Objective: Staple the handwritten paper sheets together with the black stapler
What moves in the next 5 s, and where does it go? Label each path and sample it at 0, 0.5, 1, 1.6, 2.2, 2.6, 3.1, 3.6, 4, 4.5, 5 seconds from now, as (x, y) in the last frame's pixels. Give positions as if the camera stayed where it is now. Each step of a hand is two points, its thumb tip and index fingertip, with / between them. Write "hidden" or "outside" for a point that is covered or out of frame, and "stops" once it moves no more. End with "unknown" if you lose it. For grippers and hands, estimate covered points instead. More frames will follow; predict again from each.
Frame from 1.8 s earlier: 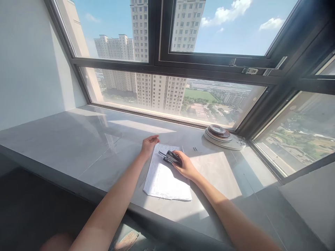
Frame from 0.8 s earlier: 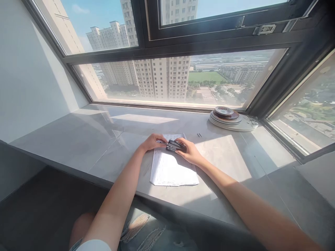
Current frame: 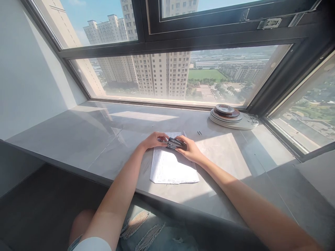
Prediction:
black stapler: (176, 144) (177, 145) (176, 144) (177, 144) (176, 144) (177, 144) (176, 143) (175, 144) (184, 148) (211, 154) (211, 154)
handwritten paper sheets: (174, 161) (174, 161) (174, 161) (174, 161) (174, 161) (174, 161) (174, 161) (174, 161) (181, 163) (207, 166) (207, 166)
left hand: (168, 146)/(169, 140) (167, 146)/(168, 141) (162, 144)/(163, 139) (162, 142)/(163, 139) (166, 144)/(167, 140) (168, 145)/(169, 139) (170, 146)/(171, 140) (167, 141)/(169, 137) (164, 138)/(166, 135) stops
right hand: (178, 149)/(176, 141) (178, 149)/(175, 141) (178, 149)/(175, 141) (178, 148)/(175, 141) (178, 149)/(175, 141) (178, 149)/(175, 141) (178, 149)/(175, 141) (177, 149)/(175, 141) (185, 154)/(182, 145) (221, 139)/(214, 138) (199, 142)/(195, 137)

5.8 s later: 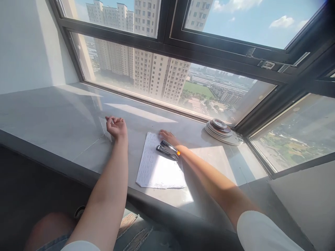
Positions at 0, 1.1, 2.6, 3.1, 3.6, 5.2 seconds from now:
black stapler: (169, 150) (169, 150) (169, 150) (169, 150) (183, 155) (175, 154)
left hand: (112, 116)/(109, 115) (117, 116)/(113, 115) (129, 114)/(127, 113) (134, 114)/(132, 114) (147, 122)/(146, 119) (160, 155)/(165, 149)
right hand: (161, 138)/(158, 135) (166, 143)/(163, 137) unknown

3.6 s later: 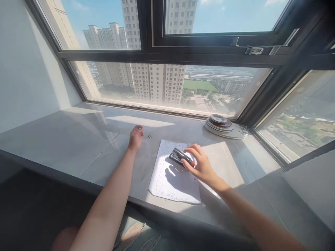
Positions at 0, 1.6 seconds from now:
left hand: (142, 130)/(141, 128) (159, 161)/(164, 154)

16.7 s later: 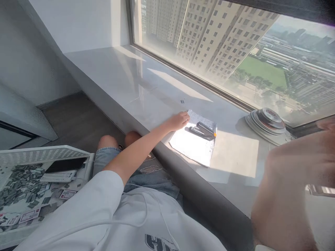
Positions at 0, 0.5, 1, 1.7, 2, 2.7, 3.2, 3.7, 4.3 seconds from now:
black stapler: (204, 131) (205, 129) (201, 129) (202, 129) (207, 129) (207, 126) (209, 120) (202, 121) (202, 121)
left hand: (188, 120)/(189, 124) (190, 133)/(195, 122) (189, 130)/(194, 119) (190, 130)/(193, 122) (191, 129)/(196, 117) (180, 100)/(188, 99) (185, 110)/(195, 114) (183, 110)/(196, 114) (183, 112)/(192, 113)

